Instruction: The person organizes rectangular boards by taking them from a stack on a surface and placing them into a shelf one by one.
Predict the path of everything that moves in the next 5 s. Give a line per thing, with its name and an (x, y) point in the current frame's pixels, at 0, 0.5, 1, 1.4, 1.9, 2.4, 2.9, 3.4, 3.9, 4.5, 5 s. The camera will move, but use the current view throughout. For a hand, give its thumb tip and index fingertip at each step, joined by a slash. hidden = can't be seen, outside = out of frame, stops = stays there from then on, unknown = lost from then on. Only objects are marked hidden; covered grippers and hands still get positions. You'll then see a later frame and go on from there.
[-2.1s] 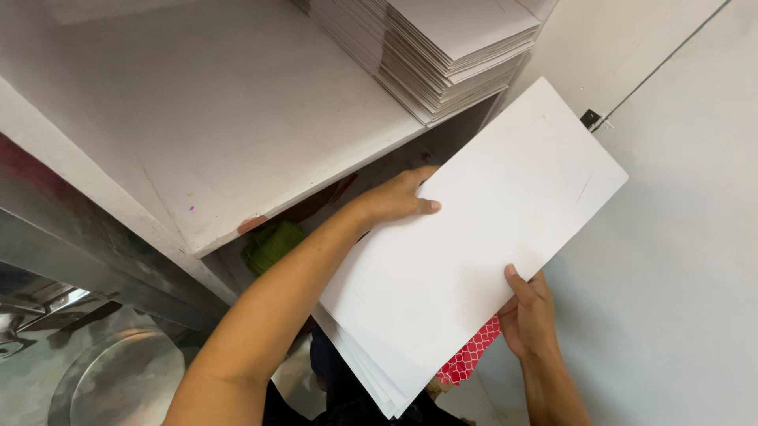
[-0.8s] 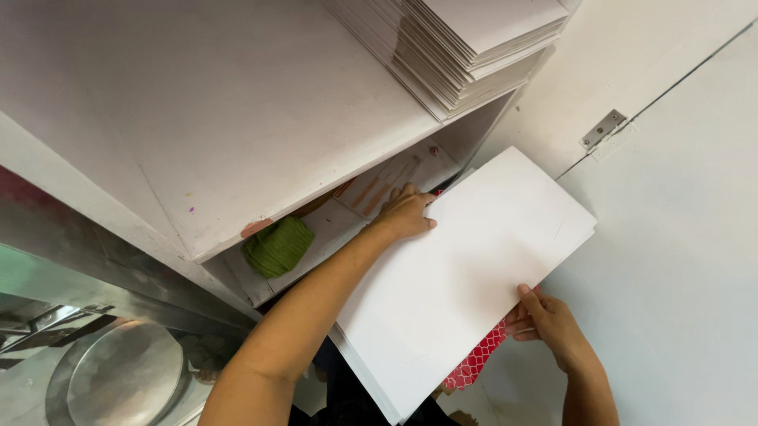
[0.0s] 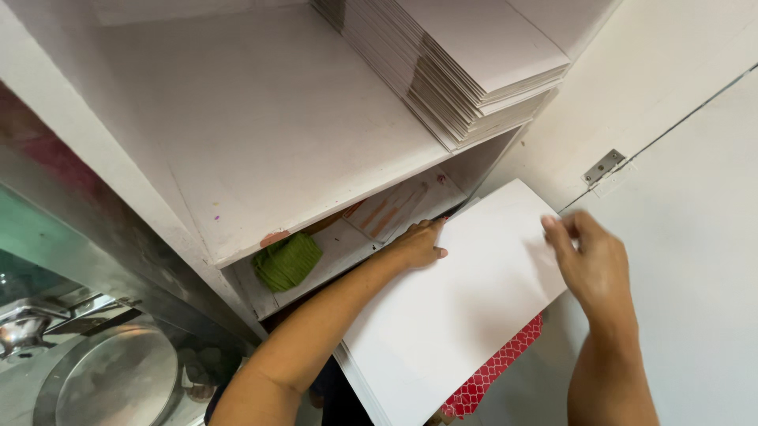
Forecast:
white rectangular board: (474, 28) (474, 28) outside outside (474, 46) (476, 98) (487, 144) (487, 211) (467, 269) (462, 296) (468, 301)
left hand: (445, 253)/(444, 217) (451, 185)/(458, 172) (428, 85)/(435, 74) (412, 50)/(421, 59) (410, 54)/(395, 50) (405, 85)/(385, 65) (417, 136)/(411, 103) (439, 205)/(444, 164) (430, 240)/(443, 207) (433, 254)/(434, 220) (434, 252)/(436, 227)
right hand: (550, 219)/(555, 247) (462, 76)/(485, 56) (470, 59)/(484, 62) (505, 40)/(501, 70) (422, 184)/(444, 146) (532, 85)/(543, 70) (536, 150)/(527, 136) (525, 255)/(523, 235) (495, 313)/(492, 293) (518, 324)/(501, 352) (520, 326)/(509, 356)

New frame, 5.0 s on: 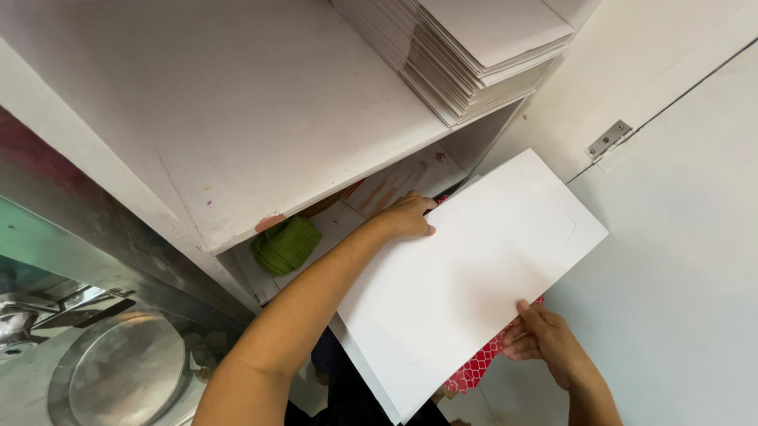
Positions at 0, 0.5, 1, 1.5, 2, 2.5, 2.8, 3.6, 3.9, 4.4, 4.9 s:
white rectangular board: (486, 21) (486, 21) (486, 21) (486, 21) outside outside outside (453, 31) (454, 59) (486, 93) (497, 161)
left hand: (433, 231)/(434, 205) (434, 230)/(436, 206) (430, 230)/(433, 205) (449, 192)/(459, 172) (448, 146)/(456, 133) (433, 105)/(442, 92) (392, 25)/(404, 37) (359, 27)/(354, 27) (357, 44)/(355, 41) (389, 105)/(376, 94) (388, 176)/(388, 146)
right hand: (519, 302)/(509, 331) (539, 241)/(550, 276) (463, 51)/(485, 33) (451, 42)/(478, 21) (451, 39)/(472, 26) (497, 9)/(488, 14) (467, 28)/(464, 29) (479, 39)/(494, 12) (510, 45)/(530, 25) (535, 111)/(537, 92) (537, 194)/(539, 177)

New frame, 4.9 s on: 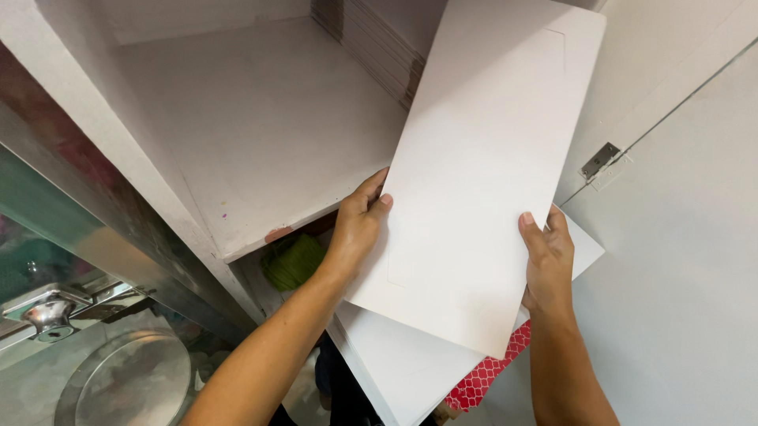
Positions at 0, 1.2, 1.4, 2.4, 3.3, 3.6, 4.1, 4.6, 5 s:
white rectangular board: (480, 178) (459, 279) (458, 282) (459, 289) stops
thin bunch of white boards: (459, 48) (459, 48) (459, 48) (459, 48) (445, 13) (448, 12) (454, 41) (437, 67) (436, 92)
left hand: (388, 194)/(389, 168) (401, 239)/(408, 225) (399, 239)/(408, 225) (400, 251)/(407, 235) (427, 170)/(434, 157) (436, 131)/(441, 121) (404, 59)/(408, 78) (402, 90)/(389, 85) (383, 120)/(373, 107)
right hand: (526, 211)/(529, 196) (510, 313)/(497, 347) (507, 313)/(498, 347) (516, 266)/(529, 301) (467, 103)/(482, 84) (479, 84)/(486, 83) (463, 121)/(469, 119) (497, 105)/(503, 79) (511, 90)/(513, 93)

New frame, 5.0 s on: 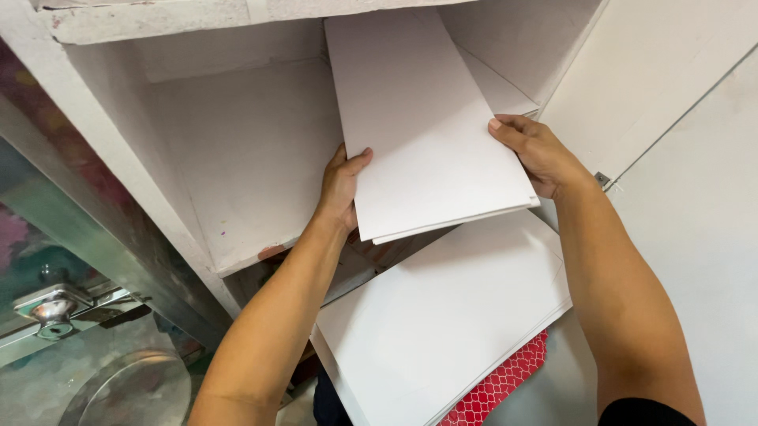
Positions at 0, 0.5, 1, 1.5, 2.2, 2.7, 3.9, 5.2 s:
thin bunch of white boards: (417, 124) (424, 144) (433, 178) (450, 222) (442, 288) (443, 305) (444, 309) (436, 300)
white rectangular board: (497, 89) (497, 89) (497, 89) (497, 89) (497, 89) (497, 89) (497, 89) (424, 62)
left hand: (372, 149)/(365, 138) (378, 170)/(373, 154) (379, 190)/(372, 165) (380, 224)/(388, 197) (392, 264)/(402, 243) (400, 268)/(400, 248) (395, 275)/(394, 254) (418, 171)/(430, 165)
right hand: (488, 123)/(495, 126) (492, 149)/(489, 145) (502, 201)/(498, 189) (493, 293)/(477, 276) (480, 355)/(473, 374) (484, 355)/(473, 388) (467, 203)/(478, 204) (445, 129)/(456, 122)

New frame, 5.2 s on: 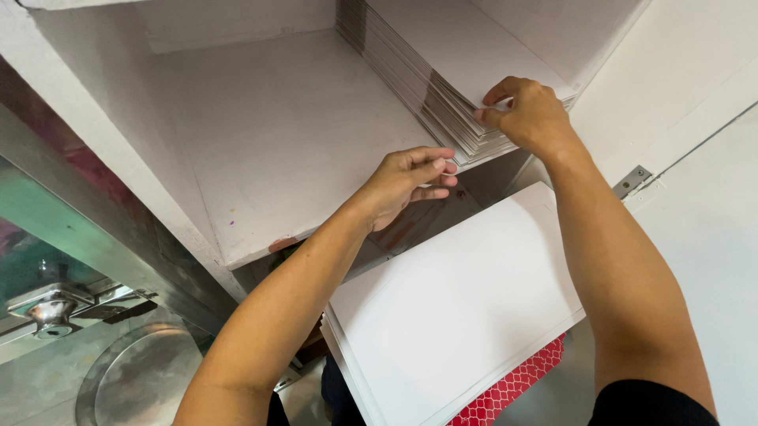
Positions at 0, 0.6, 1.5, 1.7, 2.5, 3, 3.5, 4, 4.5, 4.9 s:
white rectangular board: (459, 38) (460, 44) (438, 127) (449, 141) (468, 225) (469, 271) (465, 301) (468, 306) stops
left hand: (443, 162)/(455, 155) (414, 96)/(427, 106) (392, 139)/(378, 118) (397, 158)/(385, 131) (406, 231)/(414, 188) (412, 259)/(425, 222) (418, 265)/(424, 233) (426, 267)/(429, 237) stops
right hand: (474, 115)/(485, 107) (467, 107)/(477, 114) (521, 146)/(542, 125) (521, 153)/(533, 144) (524, 275)/(513, 253) (512, 333)/(508, 321) (516, 349)/(501, 344) (528, 344)/(511, 375) (528, 342)/(532, 373) (537, 235)/(542, 244)

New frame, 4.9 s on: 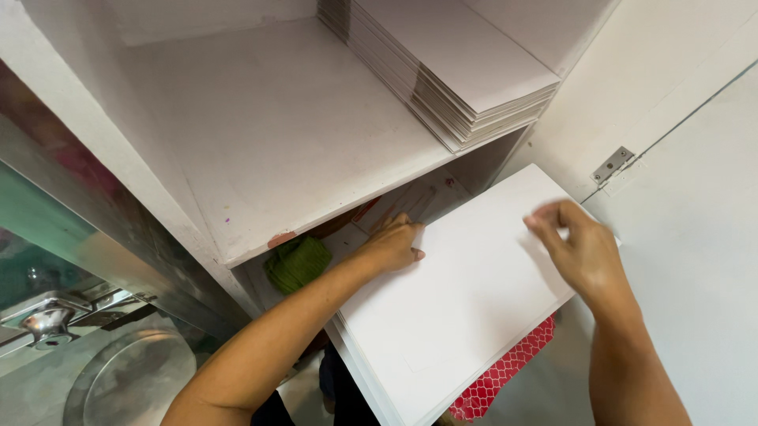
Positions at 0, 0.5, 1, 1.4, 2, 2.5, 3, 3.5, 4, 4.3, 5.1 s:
white rectangular board: (450, 41) (450, 41) (462, 12) outside (468, 48) (451, 72) (482, 95) (493, 141) (497, 204) (496, 240) (471, 280)
left hand: (423, 256)/(422, 227) (421, 250)/(424, 225) (438, 199)/(444, 176) (428, 120)/(432, 114) (393, 78)/(380, 79) (375, 101)/(365, 91) (386, 123)/(383, 103) (399, 158)/(408, 139) (405, 196)/(422, 172) (408, 220)/(428, 198) (409, 243)/(427, 229)
right hand: (532, 217)/(536, 226) (463, 109)/(476, 85) (468, 95)/(475, 79) (481, 69)/(472, 65) (403, 181)/(412, 148) (486, 98)/(497, 74) (501, 82)/(513, 72) (539, 138)/(531, 126) (535, 242)/(526, 218) (522, 286)/(517, 270) (529, 314)/(513, 340)

